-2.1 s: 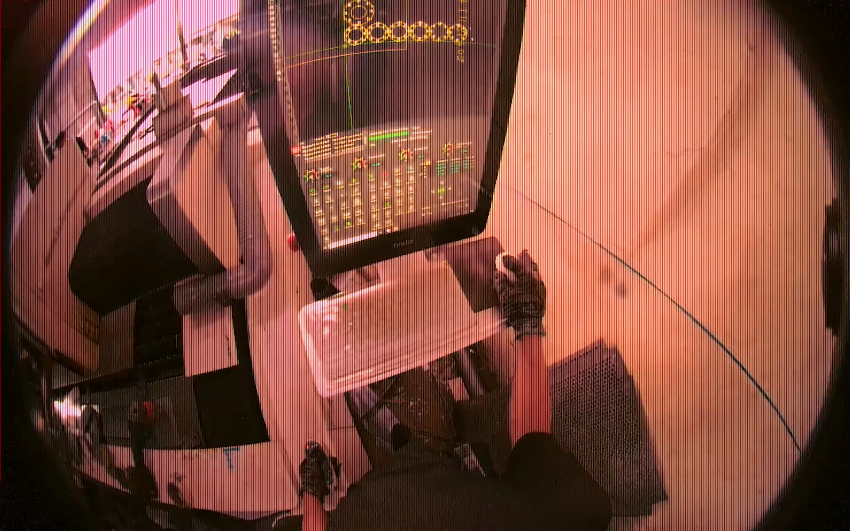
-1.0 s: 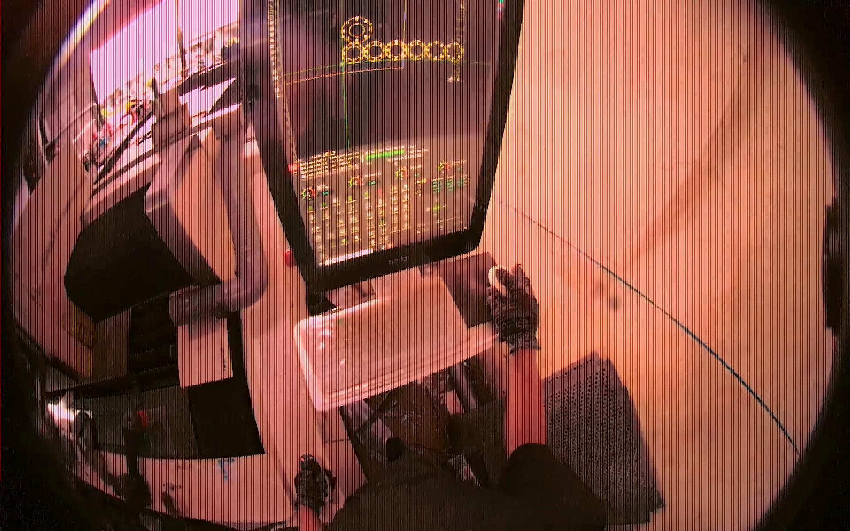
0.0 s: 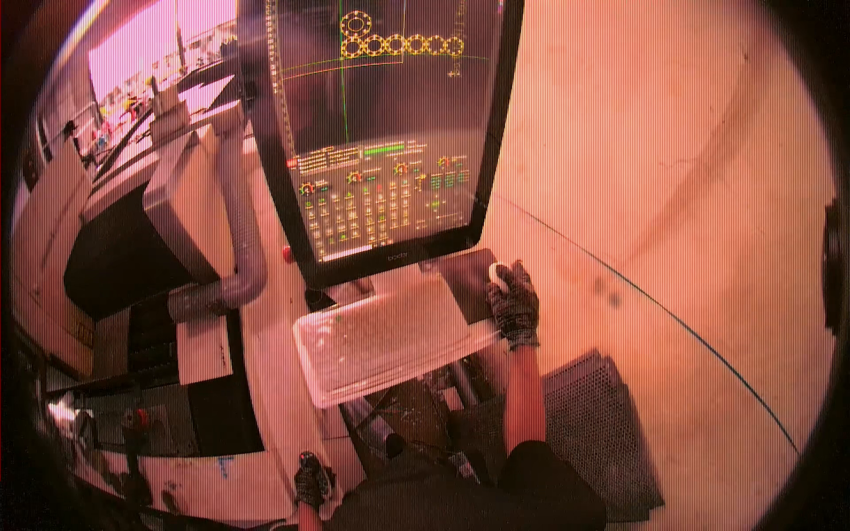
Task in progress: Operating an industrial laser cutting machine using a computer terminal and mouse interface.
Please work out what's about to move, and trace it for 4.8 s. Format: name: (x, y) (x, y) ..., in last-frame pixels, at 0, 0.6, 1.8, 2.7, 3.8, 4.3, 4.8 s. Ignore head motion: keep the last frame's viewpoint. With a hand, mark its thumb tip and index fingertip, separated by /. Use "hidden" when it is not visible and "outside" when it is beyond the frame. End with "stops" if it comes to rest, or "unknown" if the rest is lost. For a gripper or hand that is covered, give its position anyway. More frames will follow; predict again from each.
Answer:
left hand: (307, 456)/(322, 469) (305, 457)/(320, 468) (306, 457)/(319, 466) (300, 456)/(319, 467) (310, 457)/(325, 470) (308, 458)/(323, 468) (319, 454)/(299, 450)

